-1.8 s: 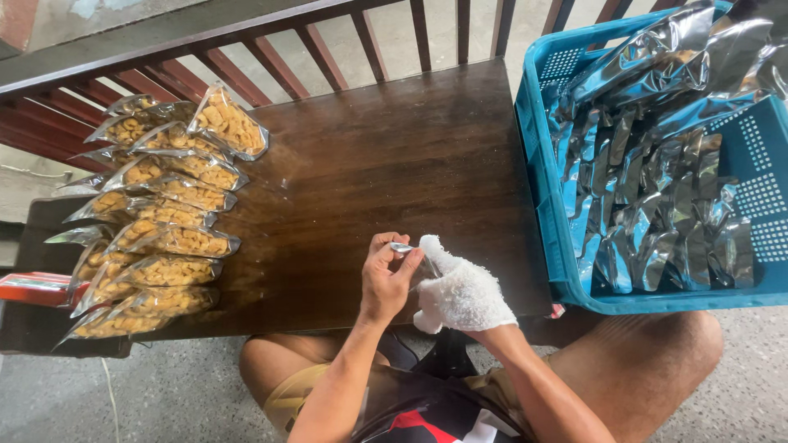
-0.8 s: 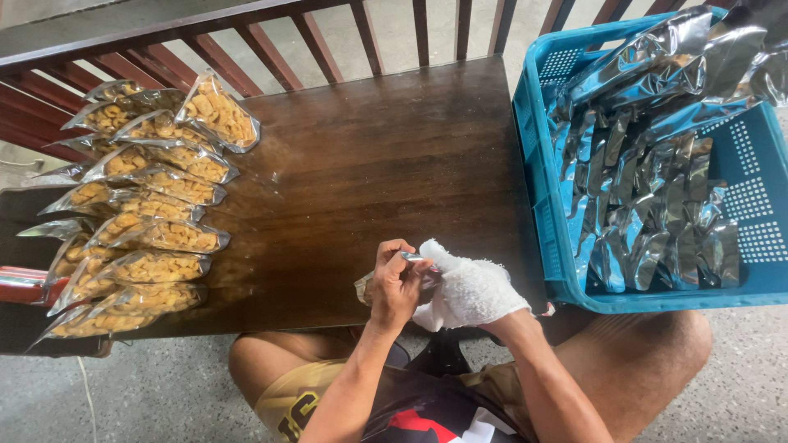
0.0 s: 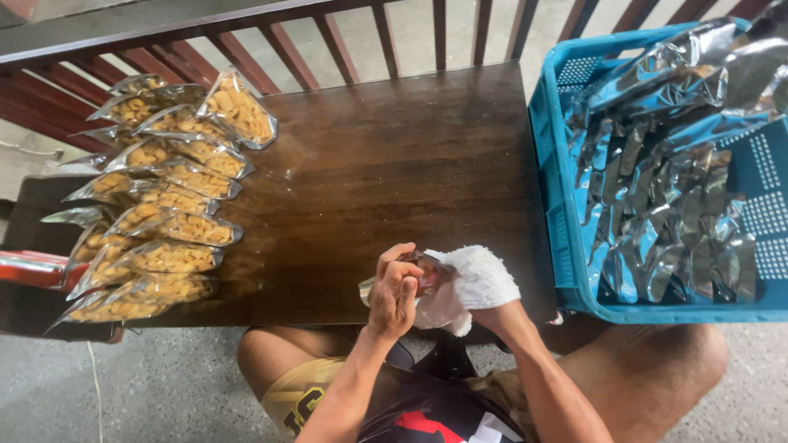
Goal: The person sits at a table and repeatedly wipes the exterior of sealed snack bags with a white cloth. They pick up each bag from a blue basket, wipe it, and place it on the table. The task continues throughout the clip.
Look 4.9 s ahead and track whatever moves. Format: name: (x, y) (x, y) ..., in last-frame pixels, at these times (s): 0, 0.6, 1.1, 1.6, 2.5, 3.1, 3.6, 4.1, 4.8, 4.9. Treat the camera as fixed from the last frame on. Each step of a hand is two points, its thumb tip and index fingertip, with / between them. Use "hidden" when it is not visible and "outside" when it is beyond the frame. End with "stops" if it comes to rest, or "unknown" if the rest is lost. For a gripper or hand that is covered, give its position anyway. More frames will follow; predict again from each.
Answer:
white cloth: (472, 283) (480, 282) (658, 289) (715, 301) (559, 281) (524, 283) (509, 296) (483, 297) (482, 289) (482, 291)
foil-backed snack bag: (404, 281) (290, 206) (244, 148) (235, 153) stops
foil-backed snack bag: (696, 86) (696, 86) (696, 86) (718, 88) (575, 289) (502, 277) (500, 313) (413, 317) (428, 283) (429, 281)
left hand: (414, 278)/(416, 273) (328, 211)/(307, 201) (277, 161)/(267, 167) (672, 125)/(715, 121) (507, 253)/(519, 238) (436, 263)/(442, 240) (405, 282)/(412, 240) (428, 298)/(413, 266) (430, 267)/(410, 241) (421, 251)/(401, 239)
right hand: (455, 286)/(453, 278) (454, 291)/(451, 271) (628, 246)/(626, 225) (711, 242)/(702, 218) (527, 255)/(538, 223) (452, 270)/(477, 221) (457, 284)/(454, 249) (449, 309)/(443, 262) (464, 273)/(459, 270) (460, 276)/(458, 271)

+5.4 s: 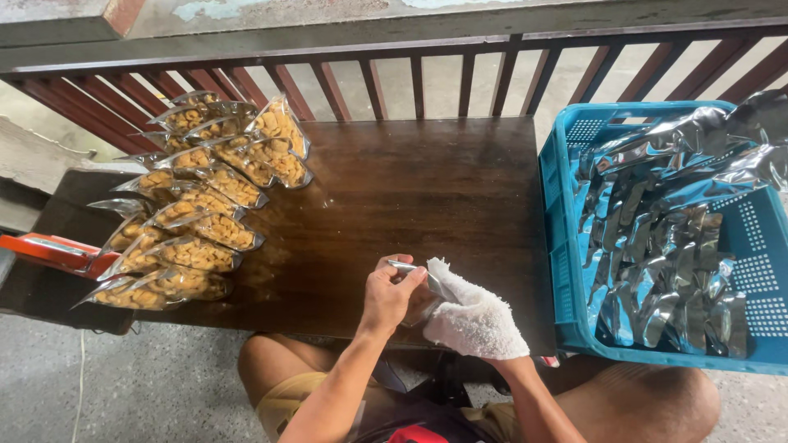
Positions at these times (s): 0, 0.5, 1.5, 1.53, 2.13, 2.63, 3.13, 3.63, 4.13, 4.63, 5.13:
white cloth: (477, 320) (480, 320) (476, 310) (473, 307) (481, 324) (518, 293) (694, 307) (771, 333) (754, 330) (502, 306) (506, 287)
foil-backed snack bag: (419, 292) (413, 288) (403, 296) (402, 294) (398, 299) (261, 184) (275, 184) stops
foil-backed snack bag: (726, 176) (726, 176) (726, 176) (726, 176) (726, 176) (726, 176) (726, 176) (711, 163) (639, 226) (458, 286) (445, 296)
left hand: (422, 271)/(422, 276) (447, 279)/(437, 280) (440, 306)/(439, 292) (438, 304)/(438, 291) (417, 316)/(394, 286) (283, 199)/(260, 191) (514, 206)/(509, 215) (721, 160)/(749, 163) (627, 206)/(633, 182) (456, 273)/(461, 280) (438, 286)/(448, 280)
right hand: (443, 312)/(439, 275) (453, 312)/(449, 286) (448, 312)/(447, 292) (449, 310)/(447, 294) (456, 323)/(456, 307) (498, 290)/(497, 265) (666, 267)/(664, 245) (749, 288)/(744, 270) (699, 287)/(707, 267) (445, 294)/(462, 267) (448, 302)/(474, 261)

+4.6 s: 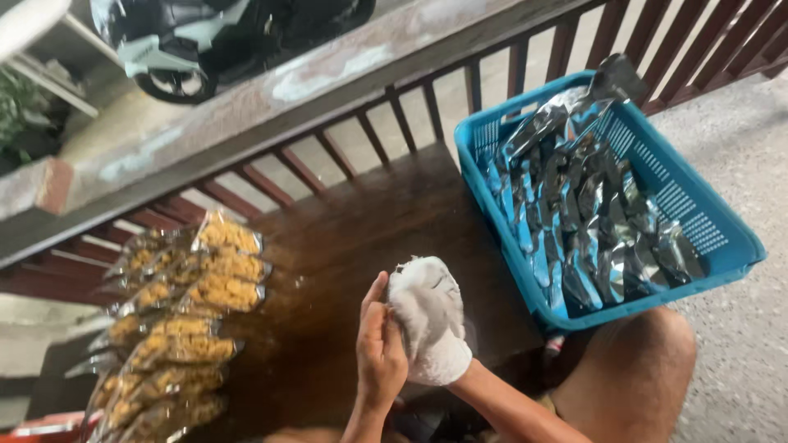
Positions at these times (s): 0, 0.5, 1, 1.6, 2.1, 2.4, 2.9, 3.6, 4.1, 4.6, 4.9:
white cloth: (431, 320) (426, 302) (435, 346) (438, 321) (465, 319) (443, 315) (455, 315) (454, 322) stops
foil-backed snack bag: (400, 314) (394, 328) (375, 322) (397, 340) (403, 331) (397, 321) (396, 308) (395, 314) (390, 313) stops
left hand: (390, 304)/(399, 308) (379, 321)/(390, 312) (382, 324)/(370, 297) (415, 338)/(391, 320) (388, 306)/(394, 294) (397, 308)/(400, 291) (398, 301)/(398, 305) (399, 305)/(400, 303) stops
right hand: (379, 328)/(385, 298) (381, 335)/(391, 290) (407, 341)/(404, 330) (409, 323)/(407, 309) (430, 316)/(440, 319) (414, 313)/(419, 310) (429, 315)/(426, 307) (427, 326)/(427, 322) (414, 333)/(415, 339) (421, 327)/(419, 320) (419, 327)/(417, 322)

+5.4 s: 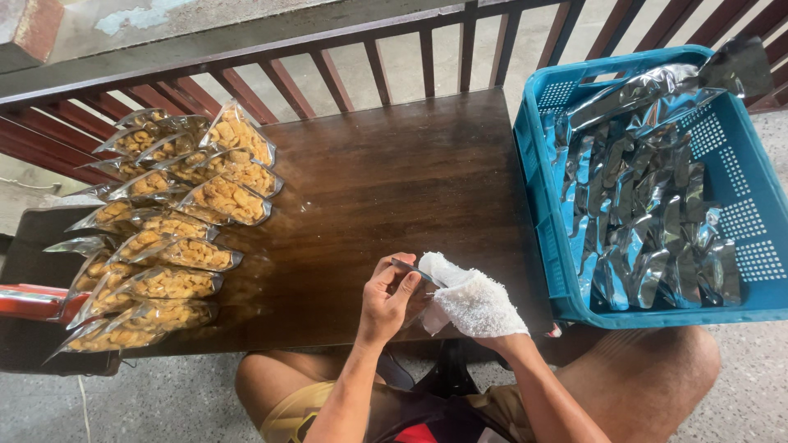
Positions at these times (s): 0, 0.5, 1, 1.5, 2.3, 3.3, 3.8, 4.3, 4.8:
white cloth: (474, 302) (475, 300) (470, 297) (441, 316) (670, 308) (709, 300) (514, 269) (485, 306) (475, 279)
foil-backed snack bag: (416, 283) (396, 300) (386, 305) (334, 297) (232, 223) stops
foil-backed snack bag: (625, 96) (625, 96) (625, 96) (625, 96) (625, 96) (639, 136) (451, 286) (410, 299) (414, 304)
left hand: (416, 275)/(418, 269) (427, 286)/(428, 288) (427, 286)/(425, 286) (361, 289)/(344, 276) (484, 188)/(478, 204) (599, 112)/(587, 102) (431, 260)/(442, 267) (379, 303)/(396, 248) (423, 313)/(409, 285)
right hand: (441, 298)/(438, 286) (446, 305)/(444, 297) (450, 300)/(453, 293) (408, 330)/(403, 313) (656, 277)/(659, 270) (681, 252)/(697, 241) (442, 279)/(464, 242) (436, 332)/(433, 283) (431, 306)/(438, 295)

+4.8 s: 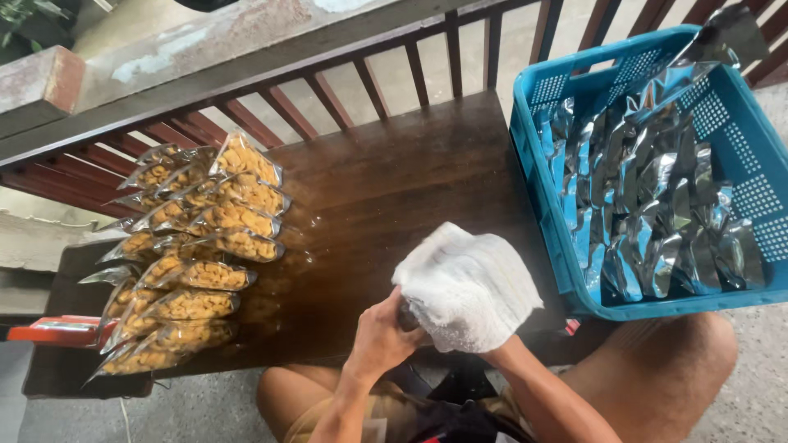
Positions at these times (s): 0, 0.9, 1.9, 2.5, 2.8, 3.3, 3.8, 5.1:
white cloth: (465, 289) (481, 312) (481, 320) (473, 314) (466, 315) (449, 309) (462, 310) (433, 325)
foil-backed snack bag: (412, 317) (423, 295) (396, 315) (384, 325) (375, 320) (381, 310) (387, 306) (333, 306)
left hand: (422, 326)/(407, 299) (421, 287)/(417, 293) (435, 294)/(426, 299) (439, 307)/(428, 301) (410, 288)/(402, 281) (408, 282)/(407, 281) (428, 289)/(420, 293) (354, 309)/(338, 297)
right hand: (424, 317)/(432, 307) (450, 304)/(431, 275) (447, 312)/(440, 297) (433, 320)/(438, 315) (443, 319)/(440, 311) (421, 301)/(405, 283) (433, 308)/(429, 295) (421, 326)/(411, 316)

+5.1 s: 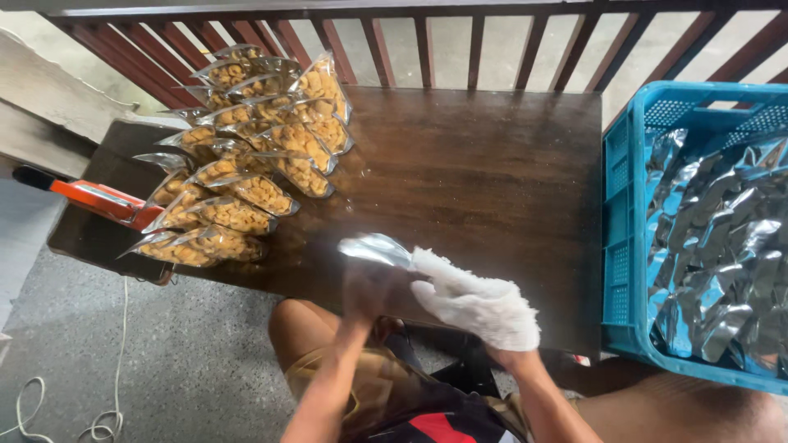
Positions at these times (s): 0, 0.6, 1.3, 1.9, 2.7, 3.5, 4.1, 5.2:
white cloth: (483, 305) (780, 327) outside outside (570, 306) (532, 332) (522, 298) (530, 319)
foil-backed snack bag: (377, 256) (260, 182) hidden hidden (317, 177) stops
foil-backed snack bag: outside outside outside outside (499, 269) (463, 284) (470, 287) (474, 272)
left hand: (394, 265)/(380, 248) (318, 190)/(299, 197) outside (775, 110)/(756, 103) (482, 273)/(482, 286) (469, 295)/(460, 246) (482, 299)/(466, 260) (475, 263)/(469, 270)
right hand: (471, 303)/(461, 290) (766, 297)/(770, 276) (787, 336)/(784, 323) outside (484, 307)/(510, 259) (473, 338)/(471, 317) (494, 281)/(487, 269) (491, 302)/(479, 286)

